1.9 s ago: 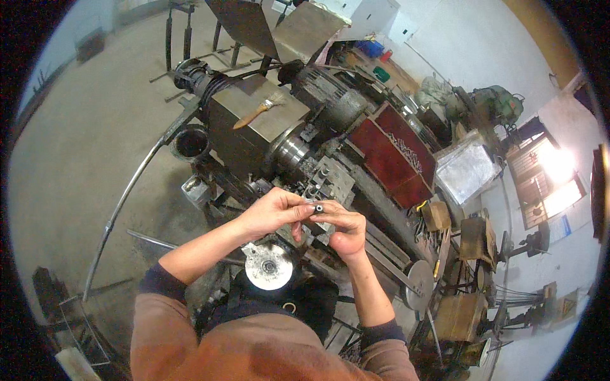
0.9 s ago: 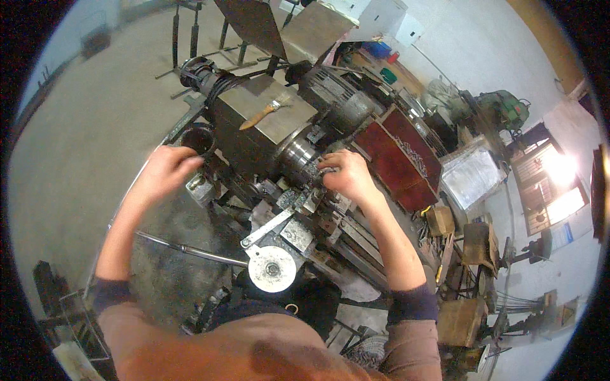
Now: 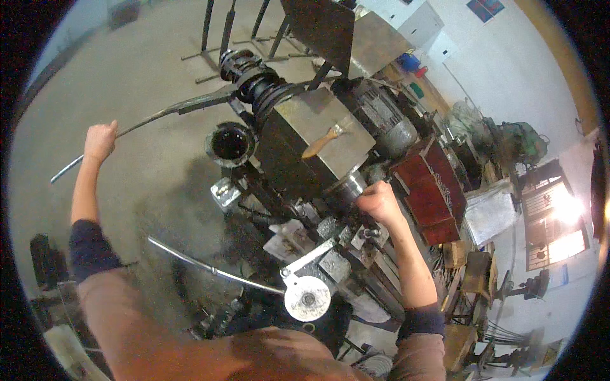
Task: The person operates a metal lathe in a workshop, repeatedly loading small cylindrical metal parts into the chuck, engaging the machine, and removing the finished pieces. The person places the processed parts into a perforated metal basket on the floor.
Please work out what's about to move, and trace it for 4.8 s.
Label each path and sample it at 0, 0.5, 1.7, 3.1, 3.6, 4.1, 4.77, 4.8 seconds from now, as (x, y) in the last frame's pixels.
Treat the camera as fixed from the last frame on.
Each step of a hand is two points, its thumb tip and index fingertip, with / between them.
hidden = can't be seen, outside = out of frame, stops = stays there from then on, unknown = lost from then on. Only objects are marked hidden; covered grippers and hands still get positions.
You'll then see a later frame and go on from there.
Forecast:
cross-slide lever with bright disc: (217, 271) (217, 271) (225, 270) (254, 234) (251, 232) (256, 229) stops
carriage feed lever with gray disc: hidden hidden (412, 357) (418, 356) (430, 345) (437, 357) stops
lathe carriage with tool post: (360, 243) (360, 243) (372, 228) (378, 220) stops
left hand: (108, 135)/(109, 131) (212, 172)/(205, 164) (162, 205)/(159, 205) (224, 161)/(218, 157) (225, 158)/(219, 155) (210, 183)/(202, 174) (212, 193)/(207, 188) (210, 193)/(205, 188)
right hand: (360, 202)/(363, 201) (388, 218)/(387, 202) (398, 373)/(400, 375) (398, 372)/(399, 375) (424, 357)/(424, 359) (384, 365)/(395, 364) (424, 313)/(428, 302) (428, 300)/(431, 288)

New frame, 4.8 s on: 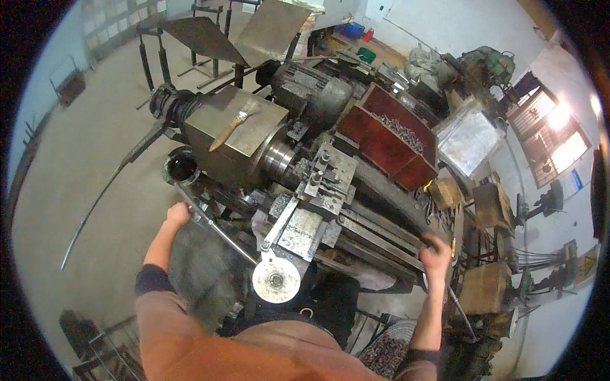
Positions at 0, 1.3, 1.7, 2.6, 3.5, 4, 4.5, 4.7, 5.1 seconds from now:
small cylindrical metal part: hidden (340, 262) (344, 270) (348, 267) (344, 268) (342, 269) (335, 260) (325, 255) (290, 223)
left hand: (190, 213)/(185, 210) (338, 250)/(328, 267) (346, 268)/(337, 281) (339, 264)/(343, 278) (333, 270)/(343, 274) (328, 266)/(336, 275) (331, 261)/(334, 261) (322, 255)/(323, 255) (285, 228)/(283, 223)
right hand: (426, 251)/(426, 237) (343, 290)/(340, 269) (347, 297)/(341, 276) (352, 301)/(342, 273) (348, 299)/(349, 268) (349, 302)/(348, 270) (340, 292)/(336, 269) (333, 286)/(326, 264) (310, 243)/(293, 229)

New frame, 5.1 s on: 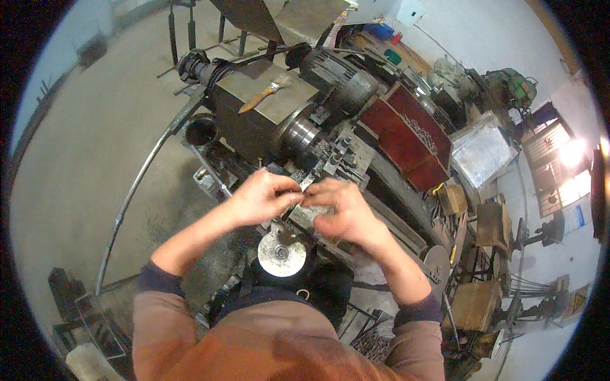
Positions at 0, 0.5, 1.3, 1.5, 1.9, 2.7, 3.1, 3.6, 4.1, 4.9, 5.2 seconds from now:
long steel chuck clamping lever: (152, 155) (147, 163) (124, 133) (130, 131) stops
cross-slide lever with bright disc: (218, 183) (218, 183) (218, 183) (218, 183) (218, 183) (203, 229) (197, 240) (199, 239) (200, 237) (200, 234) (196, 246)
carriage feed lever with gray disc: (451, 318) (451, 318) (451, 318) (451, 318) (451, 318) (437, 319) (428, 323) stops
lathe carriage with tool post: (341, 164) (341, 164) (341, 164) (341, 164) (341, 164) (336, 175) stops
left hand: (299, 200)/(297, 195) (135, 206)/(127, 194) (99, 153)/(100, 150) (157, 159)/(156, 151) (188, 171)/(189, 168) (152, 197)/(155, 190) (145, 207)/(146, 200) (146, 203)/(147, 194) (148, 201)/(149, 193) (149, 196)/(151, 190) (140, 213)/(142, 209)
right hand: (322, 218)/(307, 201) (322, 156)/(319, 149) (329, 158)/(324, 150) (347, 169)/(343, 147) (430, 266)/(434, 255) (431, 329)/(436, 332) (419, 338)/(420, 342) (418, 339)/(420, 343) (427, 333)/(432, 339) (421, 338)/(424, 342) (421, 339)/(423, 342)

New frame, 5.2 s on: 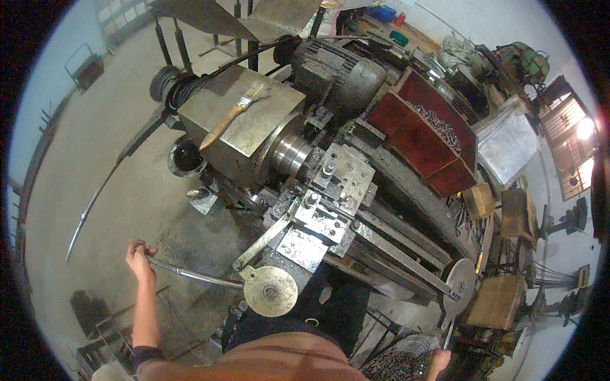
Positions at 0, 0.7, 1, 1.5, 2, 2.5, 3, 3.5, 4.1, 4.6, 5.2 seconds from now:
small cylindrical metal part: hidden hidden hidden hidden hidden hidden hidden hidden hidden (318, 259) (347, 287)
long steel chuck clamping lever: (112, 170) (112, 170) (112, 170) (112, 170) (112, 170) (112, 170) (112, 170) (112, 170) (144, 186) (137, 186) (137, 186)
cross-slide lever with bright disc: (195, 275) (197, 268) (207, 249) (220, 239) (219, 238) (215, 223) (212, 227) stops
carriage feed lever with gray disc: (448, 335) (453, 332) (464, 323) (448, 333) (453, 328) (469, 325) stops
lathe carriage with tool post: (332, 194) (331, 189) (336, 183) (339, 181) stops
left hand: (140, 245)/(142, 241) (147, 235)/(148, 229) (166, 198)/(169, 191) (189, 175)/(193, 170) (187, 174)/(190, 170) (180, 170)/(180, 162) (209, 190)/(204, 193) (186, 190)/(182, 183) (136, 229)/(128, 238) (308, 253)/(297, 251) (339, 283)/(343, 295)
right hand: (440, 351)/(442, 354) (447, 343)/(450, 349) (461, 331)/(465, 333) (439, 345)/(439, 351) (447, 340)/(449, 345) (459, 326)/(473, 324) (417, 334)/(425, 329) (430, 252)/(435, 229) (306, 175)/(312, 166) (321, 292)/(320, 278) (347, 311)/(346, 297)

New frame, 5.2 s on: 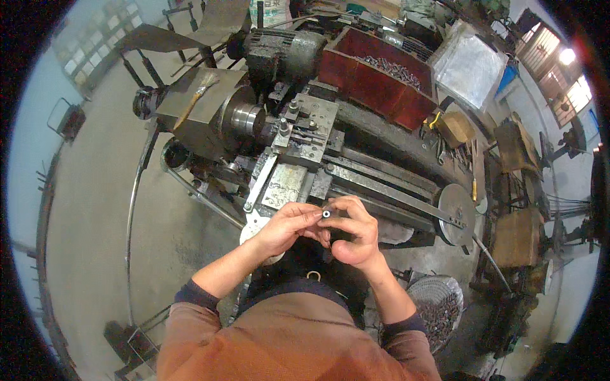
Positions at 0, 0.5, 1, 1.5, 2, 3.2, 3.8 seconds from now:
small cylindrical metal part: (326, 214) (332, 208) (332, 212) (332, 211) (339, 195) hidden hidden
left hand: (316, 211)/(326, 225) (321, 208)/(333, 221) (321, 207)/(332, 222) (324, 206)/(332, 224) (305, 211)/(310, 212) (212, 184)/(212, 173) (217, 175)/(218, 163)
right hand: (333, 240)/(326, 222) (337, 240)/(330, 217) (337, 236)/(330, 218) (337, 237)/(330, 220) (349, 223)/(342, 205) (423, 309)/(428, 306) (427, 294)/(435, 280)

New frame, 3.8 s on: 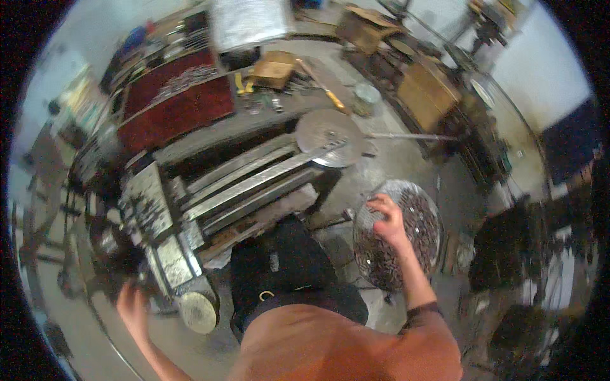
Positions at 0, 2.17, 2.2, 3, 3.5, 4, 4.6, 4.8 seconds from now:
small cylindrical metal part: (369, 200) (148, 269) (149, 267) (139, 219) (135, 222) hidden hidden hidden
long steel chuck clamping lever: (116, 342) (116, 342) (116, 342) (114, 346) (125, 346) (110, 351) (106, 357) (106, 357)
carriage feed lever with gray disc: (405, 136) (405, 136) (405, 136) (405, 136) (405, 136) (405, 136) (405, 136) (422, 142)
lathe carriage with tool post: (149, 207) (149, 207) (149, 207) (149, 207) (149, 207) (149, 207) (149, 207) (173, 196)
left hand: (138, 291)/(133, 281) (144, 277)/(160, 274) (146, 276)/(162, 273) (117, 345)/(114, 342) (151, 371)/(149, 372) (121, 376)/(121, 376) (152, 311)/(149, 308) (152, 314)/(151, 314)
right hand: (373, 223)/(370, 205) (175, 280)/(152, 280) (176, 279)/(154, 279) (147, 220)/(141, 216) (143, 225)/(138, 221) (147, 223)/(142, 219) (287, 164)/(275, 150) (364, 136)/(363, 125)

